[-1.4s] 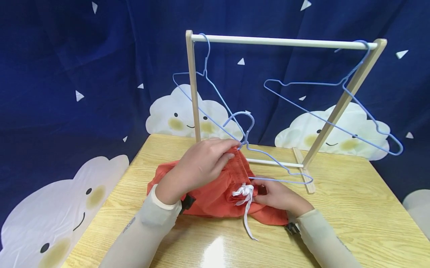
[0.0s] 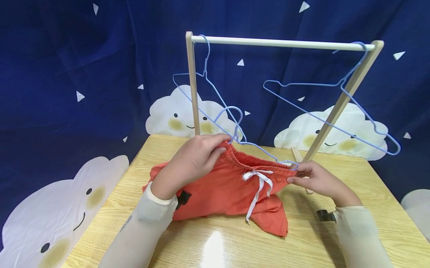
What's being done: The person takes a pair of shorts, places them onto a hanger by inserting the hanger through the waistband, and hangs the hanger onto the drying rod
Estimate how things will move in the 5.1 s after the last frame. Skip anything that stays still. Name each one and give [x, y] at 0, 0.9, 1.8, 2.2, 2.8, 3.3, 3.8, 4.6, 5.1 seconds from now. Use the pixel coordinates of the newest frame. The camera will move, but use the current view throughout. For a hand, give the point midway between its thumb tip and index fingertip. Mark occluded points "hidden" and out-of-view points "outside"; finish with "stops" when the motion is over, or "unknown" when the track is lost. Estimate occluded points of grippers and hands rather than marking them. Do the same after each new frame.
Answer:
blue wire hanger: [236, 153] [238, 153] [239, 152] [241, 150] [241, 151] [241, 152] [242, 154] [244, 158] [246, 159]
left hand: [230, 145] [232, 148] [233, 147] [233, 145] [233, 145] [236, 147] [238, 149] [242, 152] [244, 153]
right hand: [289, 180] [299, 171] [295, 163] [294, 156] [290, 157] [287, 159] [284, 161] [281, 164] [277, 166]

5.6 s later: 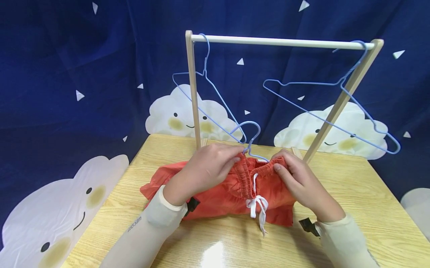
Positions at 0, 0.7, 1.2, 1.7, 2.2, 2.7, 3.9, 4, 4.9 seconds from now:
orange-red shorts with white drawstring: [235, 194] [236, 196] [238, 195] [240, 196] [243, 191] [248, 188] [255, 183] [255, 184] [253, 187]
blue wire hanger: [247, 161] [252, 165] [254, 166] [255, 166] [262, 162] [271, 158] [283, 154] [284, 154] [293, 150]
left hand: [245, 155] [248, 160] [250, 162] [251, 162] [249, 158] [245, 156] [239, 149] [238, 149] [226, 150]
right hand: [274, 166] [266, 172] [266, 171] [268, 171] [277, 166] [286, 162] [299, 155] [300, 154] [307, 152]

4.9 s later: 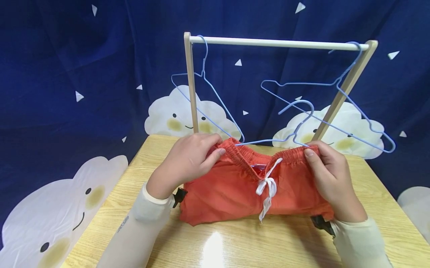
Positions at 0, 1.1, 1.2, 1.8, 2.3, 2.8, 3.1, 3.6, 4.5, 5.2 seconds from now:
orange-red shorts with white drawstring: [251, 186] [248, 186] [248, 185] [247, 183] [245, 180] [244, 179] [243, 177] [241, 179] [245, 175] [285, 165]
blue wire hanger: [290, 149] [272, 149] [272, 149] [264, 141] [260, 138] [258, 135] [257, 134] [257, 135] [258, 133] [323, 115]
left hand: [224, 150] [227, 148] [226, 148] [219, 141] [217, 137] [213, 135] [212, 135] [213, 135] [214, 133] [215, 129]
right hand: [304, 151] [293, 155] [293, 155] [300, 157] [302, 158] [300, 159] [312, 154] [304, 159] [309, 158] [378, 149]

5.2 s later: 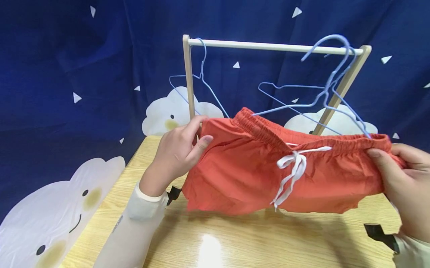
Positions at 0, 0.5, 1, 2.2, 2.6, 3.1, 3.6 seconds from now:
orange-red shorts with white drawstring: [282, 167] [336, 142] hidden [281, 131] [270, 136] [265, 139] [263, 138]
blue wire hanger: [318, 118] [415, 79] hidden [288, 83] [274, 92] stops
left hand: [213, 130] [215, 130] [219, 132] [222, 136] [223, 137] stops
right hand: [372, 151] outside unknown

